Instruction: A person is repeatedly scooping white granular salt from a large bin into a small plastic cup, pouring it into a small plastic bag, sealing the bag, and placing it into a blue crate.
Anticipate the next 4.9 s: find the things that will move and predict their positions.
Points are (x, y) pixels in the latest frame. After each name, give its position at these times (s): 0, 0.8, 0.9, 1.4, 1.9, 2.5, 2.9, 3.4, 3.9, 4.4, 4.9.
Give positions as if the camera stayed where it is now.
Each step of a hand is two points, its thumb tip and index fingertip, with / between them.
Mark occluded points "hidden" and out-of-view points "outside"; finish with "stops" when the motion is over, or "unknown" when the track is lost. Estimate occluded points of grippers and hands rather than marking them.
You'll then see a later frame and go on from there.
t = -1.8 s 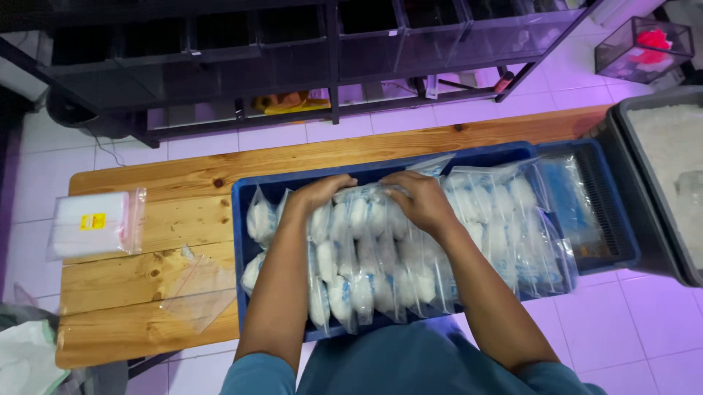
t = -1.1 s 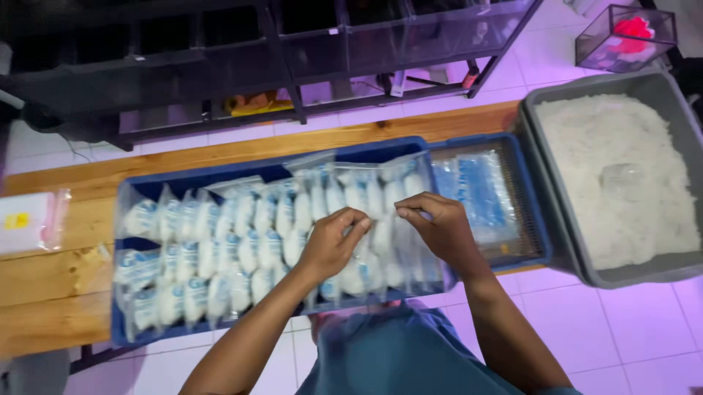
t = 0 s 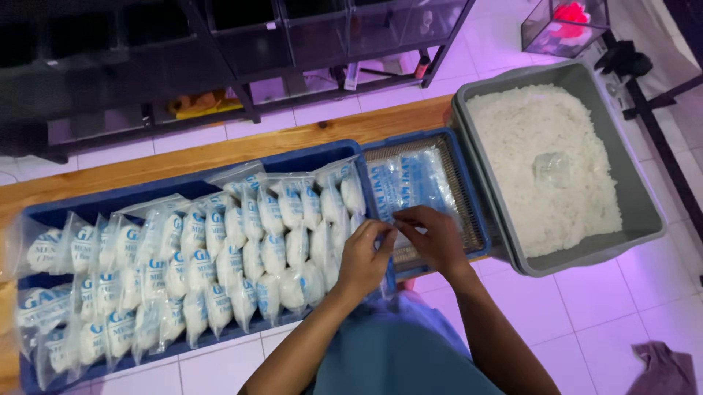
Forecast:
small clear plastic cup: (551, 168) (551, 168) (551, 168) (551, 168) (551, 168) (551, 168) (551, 168) (551, 168) (551, 165) (522, 188) (497, 190)
clear plastic bag with blue lettering: (426, 184) (429, 188) (430, 187) (436, 191) (469, 188) (472, 198) (489, 212) (579, 193) (668, 207) (585, 219) (582, 225)
left hand: (395, 232)/(394, 231) (426, 223)/(425, 224) (429, 225)/(428, 224) (440, 235)/(437, 232) (472, 222)/(466, 216) (477, 237)/(473, 239) (526, 249)/(521, 234) (597, 229)/(647, 171) (693, 205)/(683, 178) (610, 247)/(582, 194) (619, 253)/(579, 201)
right hand: (397, 224)/(395, 214) (432, 234)/(427, 231) (434, 231)/(430, 232) (449, 220)/(447, 220) (465, 218)/(462, 214) (485, 228)/(481, 228) (520, 237)/(509, 225) (613, 222)/(618, 195) (625, 163)/(615, 145) (583, 192)/(563, 171) (537, 190)/(525, 173)

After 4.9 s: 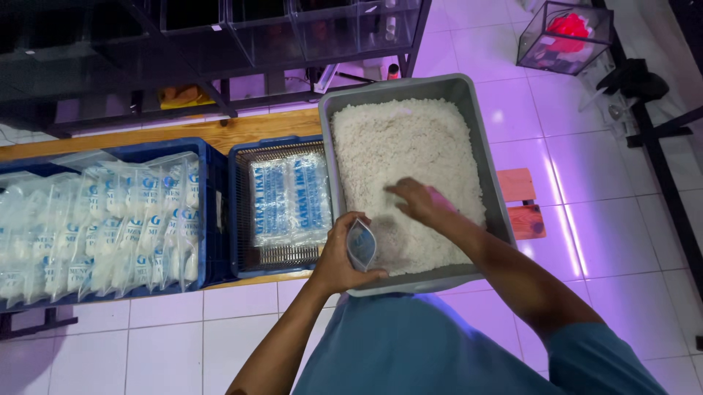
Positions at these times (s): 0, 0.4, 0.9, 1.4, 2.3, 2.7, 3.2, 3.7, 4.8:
small clear plastic cup: (395, 203) (414, 211) (442, 190) (415, 202) (404, 232) (452, 188) (425, 207) (432, 231) (416, 202)
clear plastic bag with blue lettering: (360, 244) (369, 241) (407, 216) (395, 214) (365, 237) (399, 221) (402, 217) (376, 233) (396, 207)
left hand: (386, 277)/(360, 218) (391, 262)/(362, 217) (423, 230)/(396, 190) (411, 226)/(384, 192) (383, 255)/(361, 212) (415, 237)/(391, 197) (419, 233)/(394, 194) (399, 255)/(369, 205) (412, 222)/(388, 185)
right hand: (395, 206)/(384, 187) (412, 212)/(414, 193) (441, 197)/(449, 158) (418, 223)/(410, 192) (400, 244)/(396, 221) (445, 203)/(456, 167) (427, 223)/(424, 190) (435, 244)/(430, 217) (418, 216)/(418, 182)

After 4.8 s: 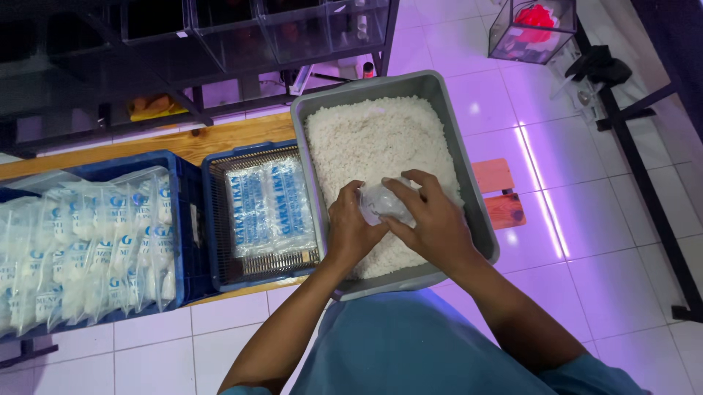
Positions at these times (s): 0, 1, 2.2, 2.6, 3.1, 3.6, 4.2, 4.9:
small clear plastic cup: (391, 200) (390, 235) (401, 179) (403, 219) (435, 177) (424, 173) (406, 231) (405, 194)
clear plastic bag with blue lettering: (370, 206) (359, 225) (379, 204) (378, 205) (386, 205) (384, 210) (379, 212) (380, 206)
left hand: (388, 220)/(361, 185) (376, 241)/(351, 201) (392, 219)/(369, 177) (396, 216)/(368, 179) (397, 225)/(377, 181) (393, 228)/(374, 184) (395, 228)/(371, 186) (393, 222)/(370, 180)
right hand: (390, 214)/(387, 181) (388, 242)/(382, 219) (404, 190)/(399, 159) (401, 236)/(394, 206) (426, 198)/(438, 148) (425, 189)/(426, 147) (399, 246)/(397, 223) (410, 210)/(403, 168)

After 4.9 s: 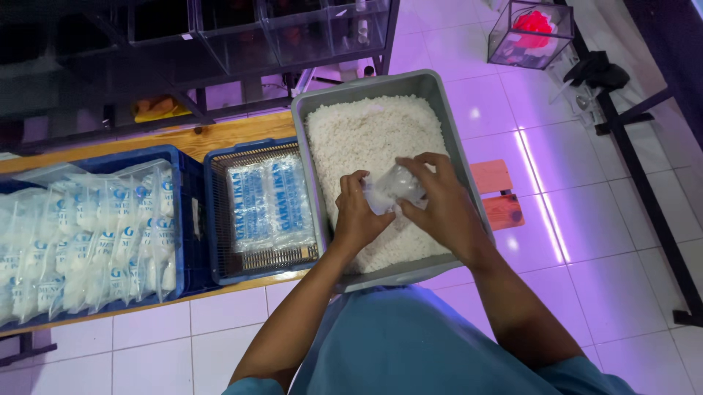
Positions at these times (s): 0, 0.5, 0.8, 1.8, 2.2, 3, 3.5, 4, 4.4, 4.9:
small clear plastic cup: (400, 184) (396, 179) (396, 180) (393, 185) (394, 165) (401, 214) (407, 181) (402, 177) (385, 230) (399, 220)
clear plastic bag with blue lettering: (377, 199) (373, 199) (369, 200) (373, 202) (372, 200) (363, 215) (373, 205) (376, 206) (348, 225) (361, 221)
left hand: (389, 215)/(367, 173) (387, 215)/(363, 175) (387, 215)/(359, 176) (390, 216)/(364, 177) (386, 216)/(361, 177) (379, 228)/(357, 190) (387, 219)/(364, 181) (387, 224)/(367, 183) (367, 240)/(342, 200) (378, 239)/(354, 198)
right hand: (405, 200)/(399, 159) (398, 194)/(391, 161) (393, 240)/(383, 217) (397, 204)/(394, 163) (402, 177)/(398, 142) (398, 223)/(397, 199) (396, 198)/(414, 154) (399, 192)/(408, 153) (384, 244)/(388, 219) (395, 223)/(397, 203)

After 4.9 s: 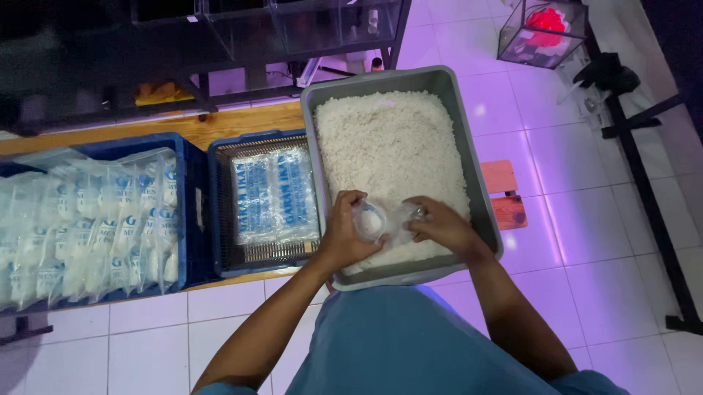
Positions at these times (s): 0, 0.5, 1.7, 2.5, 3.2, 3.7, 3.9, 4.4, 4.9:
small clear plastic cup: (408, 221) (417, 199) (382, 219) (445, 183) (426, 186) hidden hidden hidden hidden
clear plastic bag with blue lettering: (369, 221) (391, 208) (357, 210) (390, 204) (381, 209) (398, 205) (410, 192) (438, 193) (425, 190)
left hand: (386, 239)/(364, 196) (404, 228)/(388, 186) (376, 225)/(352, 188) (398, 225)/(383, 182) (389, 224)/(372, 186) (408, 213)/(394, 175) (420, 211)/(415, 152) (398, 209)/(393, 210) (387, 179)/(399, 168)
right hand: (403, 224)/(405, 203) (414, 217)/(425, 176) (384, 236)/(378, 205) (436, 198)/(449, 160) (418, 199)/(439, 162) (391, 246)/(399, 193) (402, 229)/(411, 189) (418, 223)/(439, 189) (394, 219)/(412, 189)

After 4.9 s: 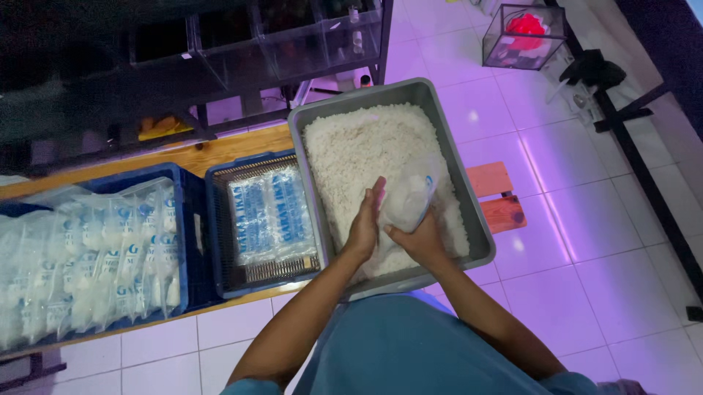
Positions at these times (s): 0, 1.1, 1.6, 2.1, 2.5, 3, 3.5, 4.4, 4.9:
clear plastic bag with blue lettering: (409, 197) (408, 184) (393, 198) (370, 180) (375, 190) (377, 195) (376, 206) (366, 204) (373, 202)
left hand: (369, 190)/(382, 178) (408, 228)/(390, 190) (392, 228)/(391, 211) (376, 206)/(375, 190) (390, 224)/(376, 195) (391, 215)/(384, 202) (388, 212)/(383, 203) (377, 216)/(363, 200) (382, 235)/(367, 200)
right hand: (383, 228)/(398, 198) (390, 213)/(414, 178) (385, 214)/(388, 199) (376, 233)/(374, 212) (377, 242)/(378, 223) (374, 235)/(376, 227) (377, 241)/(376, 232) stops

